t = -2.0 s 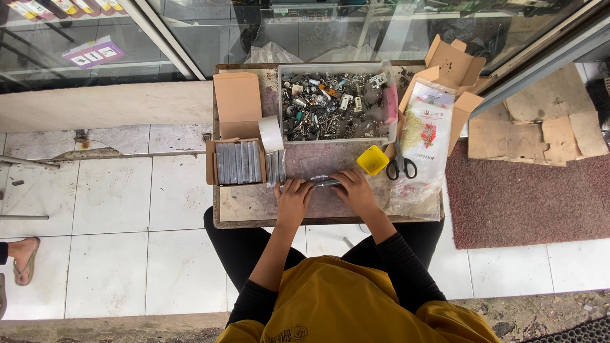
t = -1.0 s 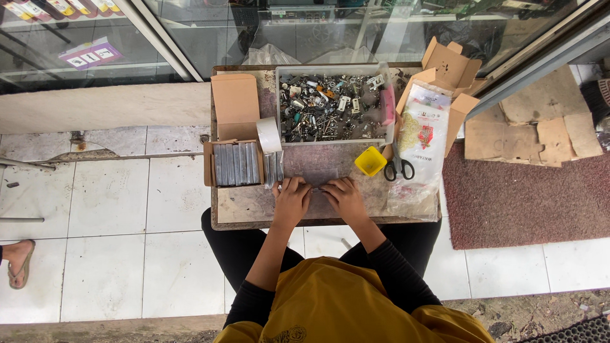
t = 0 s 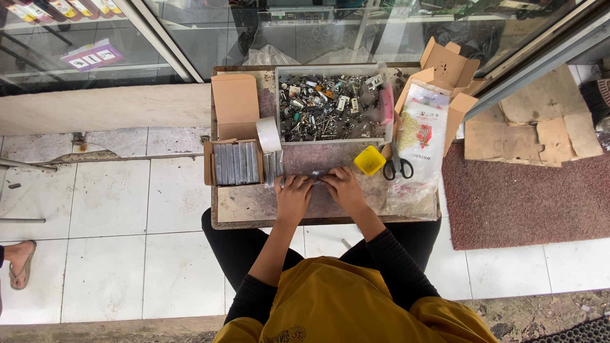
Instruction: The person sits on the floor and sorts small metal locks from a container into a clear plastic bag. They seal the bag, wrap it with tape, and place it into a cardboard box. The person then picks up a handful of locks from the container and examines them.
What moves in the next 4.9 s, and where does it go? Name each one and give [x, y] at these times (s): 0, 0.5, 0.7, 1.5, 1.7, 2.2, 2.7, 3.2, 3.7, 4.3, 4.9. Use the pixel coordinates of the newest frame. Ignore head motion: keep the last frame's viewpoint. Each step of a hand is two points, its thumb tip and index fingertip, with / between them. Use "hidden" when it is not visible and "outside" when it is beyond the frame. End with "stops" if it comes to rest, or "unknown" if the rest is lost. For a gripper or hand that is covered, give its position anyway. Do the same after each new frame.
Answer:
roll of clear tape: [268, 135] [268, 135] [268, 135] [268, 135] [268, 135] [268, 135] [268, 133] [300, 152] [307, 153] [303, 156] [301, 157]
left hand: [312, 185]/[312, 182] [314, 177]/[313, 176] [314, 180]/[311, 166] [311, 183]/[310, 184] [311, 182]/[309, 185] [274, 169]/[268, 161] [276, 182]/[278, 170] [299, 174]/[279, 166] [294, 175]/[286, 171] [282, 176]/[281, 174] [286, 177]/[287, 178]
right hand: [323, 181]/[322, 179] [324, 177]/[326, 167] [326, 180]/[330, 173] [334, 179]/[331, 178] [354, 179]/[350, 173] [378, 164]/[374, 160] [276, 134]/[276, 139] [317, 146]/[318, 157] [318, 152]/[320, 165] [311, 157]/[315, 172] [307, 162]/[312, 175]

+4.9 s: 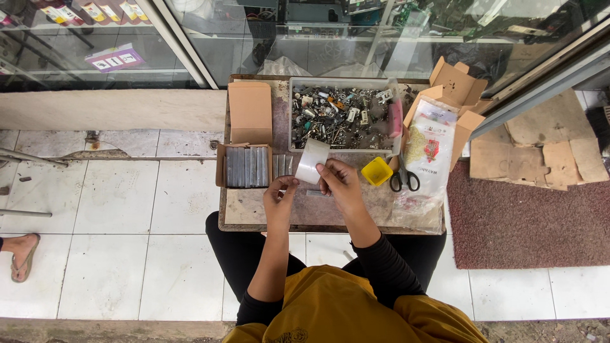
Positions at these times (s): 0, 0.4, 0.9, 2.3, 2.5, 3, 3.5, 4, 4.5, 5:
roll of clear tape: [312, 161] [311, 157] [299, 152] [281, 143] stops
black-handled scissors: [403, 174] [403, 174] [403, 174] [403, 174] [403, 174] [401, 173] [401, 166] [315, 180] [305, 178] [303, 178]
left hand: [295, 180]/[296, 181] [296, 178]/[297, 180] [291, 182]/[292, 190] [283, 177]/[285, 175] [281, 180]/[283, 180] [284, 183]/[282, 182] stops
right hand: [317, 165]/[321, 178] [319, 162]/[319, 173] [308, 162]/[309, 164] [286, 155]/[292, 151] [322, 163]/[321, 156] [402, 181]/[411, 170] [394, 171]/[404, 155] [319, 188]/[310, 177] [305, 186]/[296, 178] [303, 186]/[295, 179]

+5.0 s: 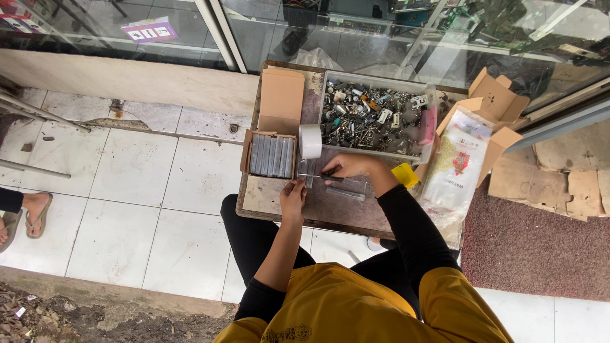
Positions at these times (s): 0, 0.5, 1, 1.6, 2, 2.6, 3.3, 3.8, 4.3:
black-handled scissors: [326, 176] [410, 179] [434, 186] stops
left hand: [303, 178]/[303, 181] [300, 187]/[303, 180] [328, 200]/[332, 192] [340, 209]/[343, 203] [324, 197]/[325, 184] [338, 187]/[341, 173] [341, 185]/[341, 183] [340, 195]/[342, 192] [336, 201]/[339, 199]
right hand: [324, 184]/[316, 175] [399, 189]/[407, 168] [414, 186]/[414, 180] [351, 204]/[352, 199] [370, 193]/[369, 190] [351, 200]/[358, 183] [351, 199]/[355, 184] [351, 200]/[355, 185] [350, 203]/[354, 190]

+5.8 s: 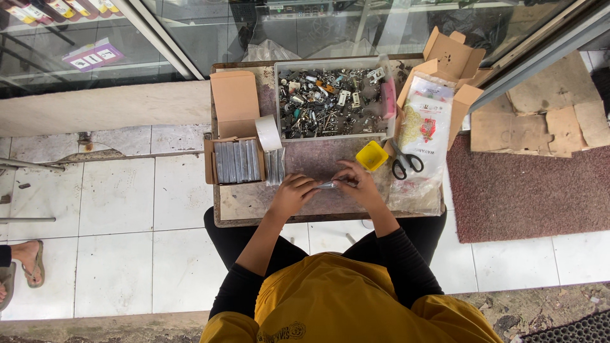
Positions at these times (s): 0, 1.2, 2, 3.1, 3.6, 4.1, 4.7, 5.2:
small clear packet of metal pieces: [327, 185] [329, 176] [328, 176] [287, 165] stops
left hand: [319, 189]/[320, 184] [317, 187]/[320, 188] [317, 189]/[315, 186] [285, 197]/[283, 191] [291, 183]/[290, 178] [290, 184]/[292, 181] [294, 175]/[276, 162] [293, 171]/[280, 159]
right hand: [334, 185]/[336, 162] [330, 182]/[327, 186] [326, 182]/[328, 184] [287, 172]/[291, 154] [289, 151]/[290, 145] [292, 151]/[293, 147] [287, 156]/[289, 149] [286, 160]/[289, 150]

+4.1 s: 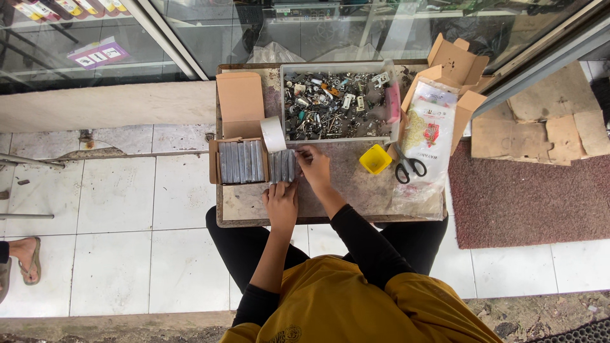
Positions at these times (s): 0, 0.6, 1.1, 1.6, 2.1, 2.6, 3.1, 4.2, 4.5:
black-handled scissors: [406, 164] [406, 164] [406, 164] [406, 164] [406, 164] [410, 167] [414, 159] [409, 144] [409, 144]
left hand: [294, 186]/[297, 183] [299, 177]/[281, 164] [298, 173]/[285, 161] [295, 177]/[285, 162] [312, 191]/[299, 172] [307, 206]/[298, 188] [308, 206]/[307, 192] [408, 203]/[405, 201] [408, 204]/[404, 199]
right hand: [297, 154]/[298, 149] [292, 158]/[293, 151] [291, 162]/[293, 152] [294, 169]/[294, 159] [313, 179]/[307, 169] [411, 174]/[427, 163] [396, 167]/[422, 160] [424, 187]/[425, 178] [419, 208]/[418, 209]

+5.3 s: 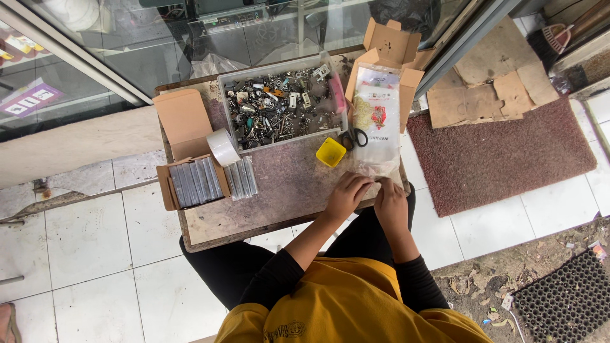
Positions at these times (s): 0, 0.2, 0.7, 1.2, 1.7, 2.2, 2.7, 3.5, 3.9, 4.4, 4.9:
left hand: [371, 182]/[373, 179] [374, 184]/[374, 182] [380, 181]/[377, 180] [380, 188]/[379, 185] [381, 185]/[379, 182] [379, 184]/[378, 180] [382, 185]/[381, 179] [375, 163]/[377, 165] [378, 167]/[377, 167] [380, 172]/[379, 170] [383, 173]/[382, 165]
right hand: [384, 187]/[379, 182] [378, 194]/[372, 191] [376, 186]/[386, 166] [378, 173]/[384, 166] [376, 179]/[382, 153] [380, 182]/[381, 168] [378, 177]/[380, 165] [379, 175]/[385, 169] [372, 184]/[371, 172] [372, 181]/[376, 168] [372, 169]/[377, 160]

